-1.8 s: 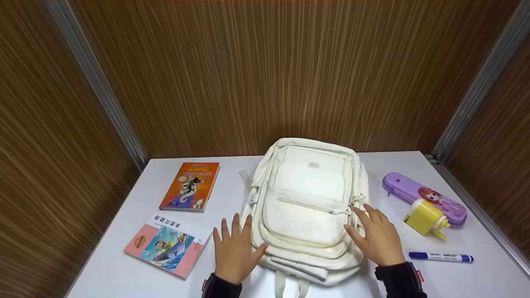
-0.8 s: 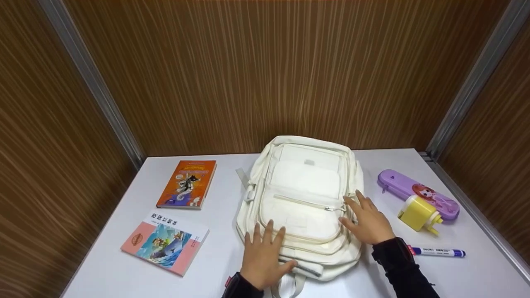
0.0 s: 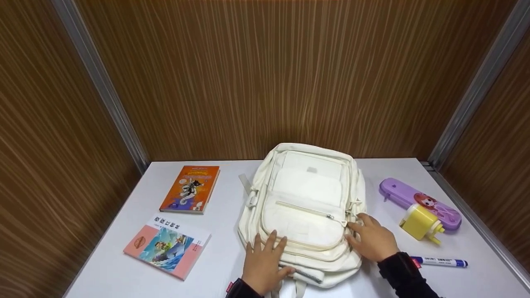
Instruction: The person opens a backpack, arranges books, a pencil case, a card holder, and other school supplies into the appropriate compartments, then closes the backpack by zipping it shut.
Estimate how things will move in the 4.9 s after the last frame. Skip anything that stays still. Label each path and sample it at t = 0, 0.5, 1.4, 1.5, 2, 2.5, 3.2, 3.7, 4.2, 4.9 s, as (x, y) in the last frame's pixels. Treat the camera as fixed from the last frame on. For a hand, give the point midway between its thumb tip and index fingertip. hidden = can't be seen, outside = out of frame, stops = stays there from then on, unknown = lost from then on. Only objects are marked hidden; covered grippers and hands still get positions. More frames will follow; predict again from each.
left hand: (294, 251) (287, 251) (297, 259) (306, 265) (311, 272) (304, 270) (292, 267) (280, 264) (274, 261) (282, 266)
right hand: (352, 227) (350, 236) (350, 217) (350, 211) (353, 206) (355, 210) (354, 217) (355, 226) (361, 238) (356, 270)

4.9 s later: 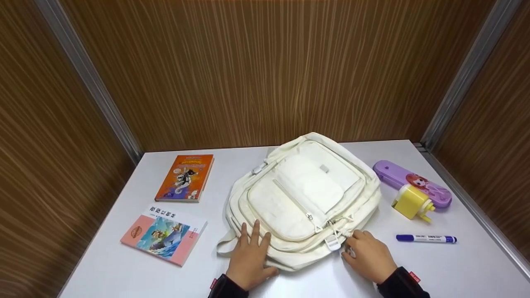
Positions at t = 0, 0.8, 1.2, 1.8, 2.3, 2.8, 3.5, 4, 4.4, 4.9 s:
right hand: (350, 249) (341, 249) (341, 247) (346, 243) (350, 242) (359, 252) (344, 265) (321, 278) (315, 277) (332, 264)

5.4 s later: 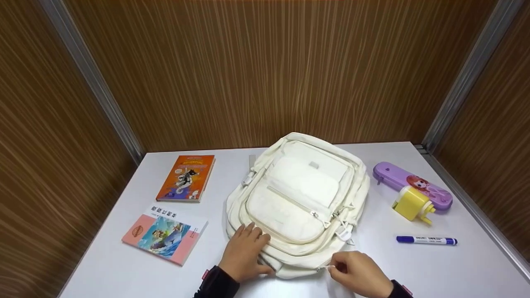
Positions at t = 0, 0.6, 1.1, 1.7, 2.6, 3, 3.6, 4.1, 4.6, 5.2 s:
left hand: (276, 254) (284, 257) (294, 259) (309, 262) (271, 252) (276, 258) (283, 262) (288, 264) (292, 267) (278, 260)
right hand: (336, 270) (329, 278) (327, 278) (323, 274) (343, 270) (341, 274) (331, 274) (317, 272) (316, 273) (333, 270)

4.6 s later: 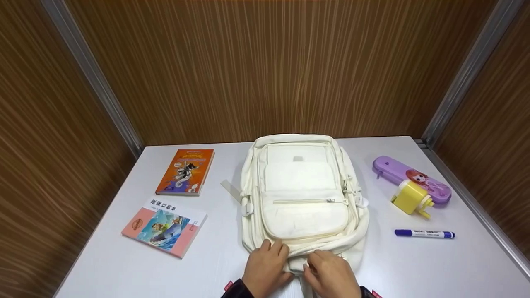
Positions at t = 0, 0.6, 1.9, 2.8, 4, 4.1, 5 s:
left hand: (291, 259) (277, 253) (304, 259) (266, 224) (283, 239) (283, 239) (270, 224)
right hand: (314, 266) (331, 263) (313, 270) (331, 263) (345, 262) (341, 265) (327, 268)

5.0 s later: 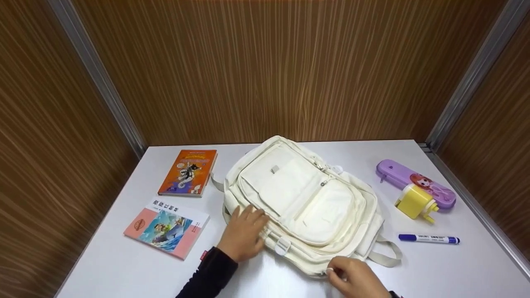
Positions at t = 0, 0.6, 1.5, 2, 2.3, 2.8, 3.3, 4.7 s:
cream backpack: (301, 204) (299, 202) (290, 198) (291, 197) (292, 195) (294, 195) (292, 196) (292, 190)
left hand: (273, 226) (272, 227) (279, 230) (282, 230) (287, 230) (289, 228) (293, 230) (289, 220)
right hand: (330, 272) (344, 258) (342, 247) (340, 254) (327, 250) (295, 248) (331, 219) (345, 206)

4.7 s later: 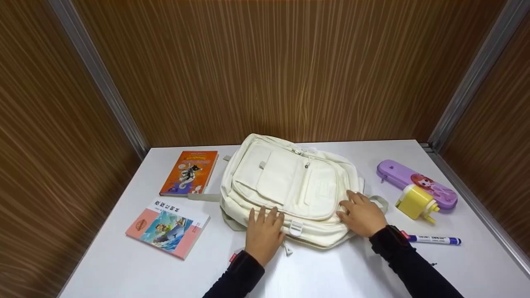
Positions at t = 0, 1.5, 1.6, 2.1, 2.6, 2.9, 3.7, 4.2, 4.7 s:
left hand: (288, 221) (316, 238) (315, 238) (303, 236) (287, 231) (275, 228) (241, 215) (178, 230) (181, 230)
right hand: (345, 206) (344, 187) (345, 189) (347, 198) (349, 213) (344, 224) (331, 230) stops

